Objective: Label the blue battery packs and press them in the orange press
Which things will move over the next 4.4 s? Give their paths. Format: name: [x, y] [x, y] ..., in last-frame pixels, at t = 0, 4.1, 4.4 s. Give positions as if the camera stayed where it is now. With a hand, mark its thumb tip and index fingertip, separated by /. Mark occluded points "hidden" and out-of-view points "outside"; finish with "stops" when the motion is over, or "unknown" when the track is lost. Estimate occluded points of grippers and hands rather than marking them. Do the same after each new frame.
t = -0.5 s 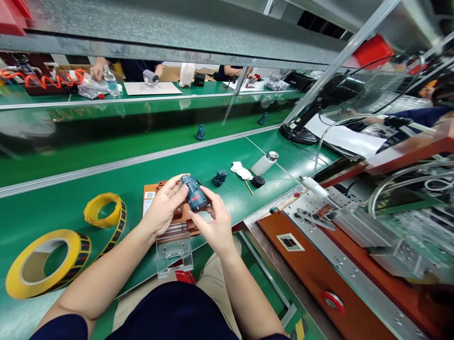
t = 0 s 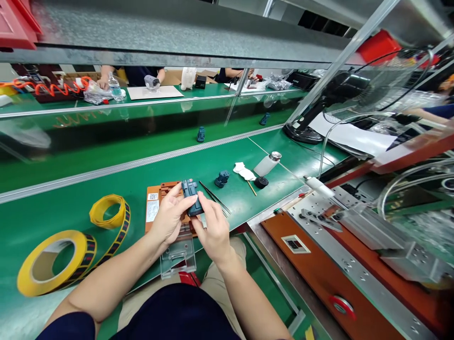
blue battery pack: [192, 197] hidden [399, 329]

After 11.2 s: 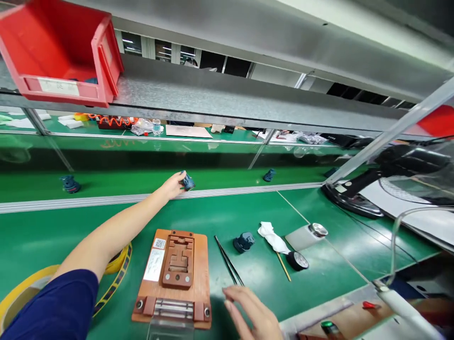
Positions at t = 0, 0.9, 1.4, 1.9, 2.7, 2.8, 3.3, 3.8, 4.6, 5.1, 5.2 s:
blue battery pack: [187, 182] [179, 251] stops
black tweezers: [228, 263] [228, 263] [228, 263] [229, 264] [208, 256] [190, 257] [147, 246] [204, 237] [211, 234] stops
yellow label roll with curled strip: [117, 263] [117, 263] [117, 263] [99, 278] [97, 288] [97, 290] [90, 299] [105, 270] [109, 261] stops
clear hinged jig cover: [171, 331] [171, 331] [174, 315] [178, 283] stops
small dark label: hidden hidden hidden hidden hidden hidden [94, 280] [161, 253] [179, 259] stops
left hand: [188, 172]/[190, 175] [129, 306]/[136, 308] [126, 331]/[156, 303] [143, 253]/[145, 245] [107, 269]/[107, 254] [104, 272]/[105, 259] [93, 279]/[90, 278] [134, 245]/[128, 246] [172, 327]/[180, 292] [170, 321]/[180, 292] [171, 321]/[180, 288]

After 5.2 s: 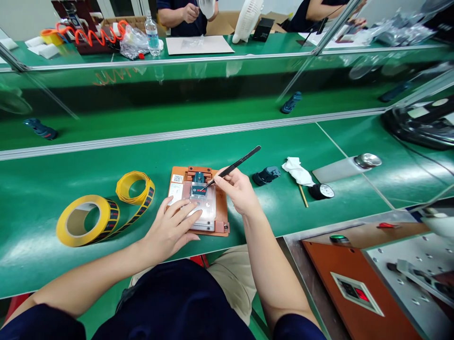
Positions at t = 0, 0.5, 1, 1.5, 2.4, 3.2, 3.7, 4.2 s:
blue battery pack: [199, 184] [199, 184] [199, 184] [199, 184] [196, 188] [211, 202] [199, 206] [205, 200]
black tweezers: [232, 167] [232, 167] [245, 186] [245, 201] stops
clear hinged jig cover: [203, 209] [203, 209] [206, 232] [200, 253] [194, 257] [192, 261] stops
small dark label: [199, 190] [199, 189] [197, 192] [197, 192] [196, 193] [214, 215] hidden hidden
left hand: [196, 232]/[202, 211] [202, 233]/[205, 198] [199, 237]/[200, 229] [196, 262]/[208, 257] [194, 264]/[207, 260] [218, 198]/[219, 175] [206, 175]/[201, 190] [211, 176]/[207, 186]
right hand: [215, 177]/[217, 175] [215, 175]/[217, 173] [246, 199]/[245, 192] [210, 203]/[199, 197] [196, 193]/[205, 185] [221, 199]/[219, 204] [214, 201]/[201, 210] [199, 211]/[202, 194]

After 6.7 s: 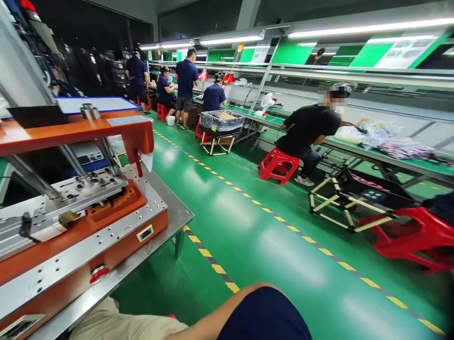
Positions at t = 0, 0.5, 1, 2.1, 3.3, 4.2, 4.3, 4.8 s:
blue battery pack: hidden hidden outside [81, 243] [75, 245] stops

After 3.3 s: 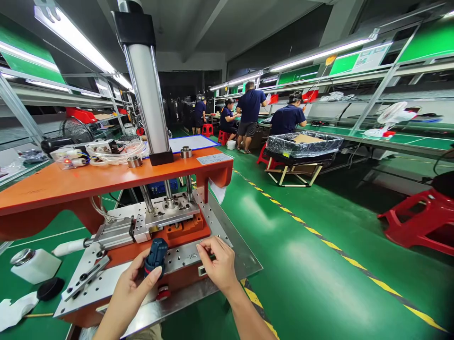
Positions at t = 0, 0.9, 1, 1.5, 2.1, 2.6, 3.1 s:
right hand: [202, 245]/[203, 252] [201, 245]/[202, 252] [201, 245]/[202, 252] [201, 245]/[202, 252] [201, 245]/[202, 252] [200, 245]/[201, 251] [194, 225]/[191, 218]

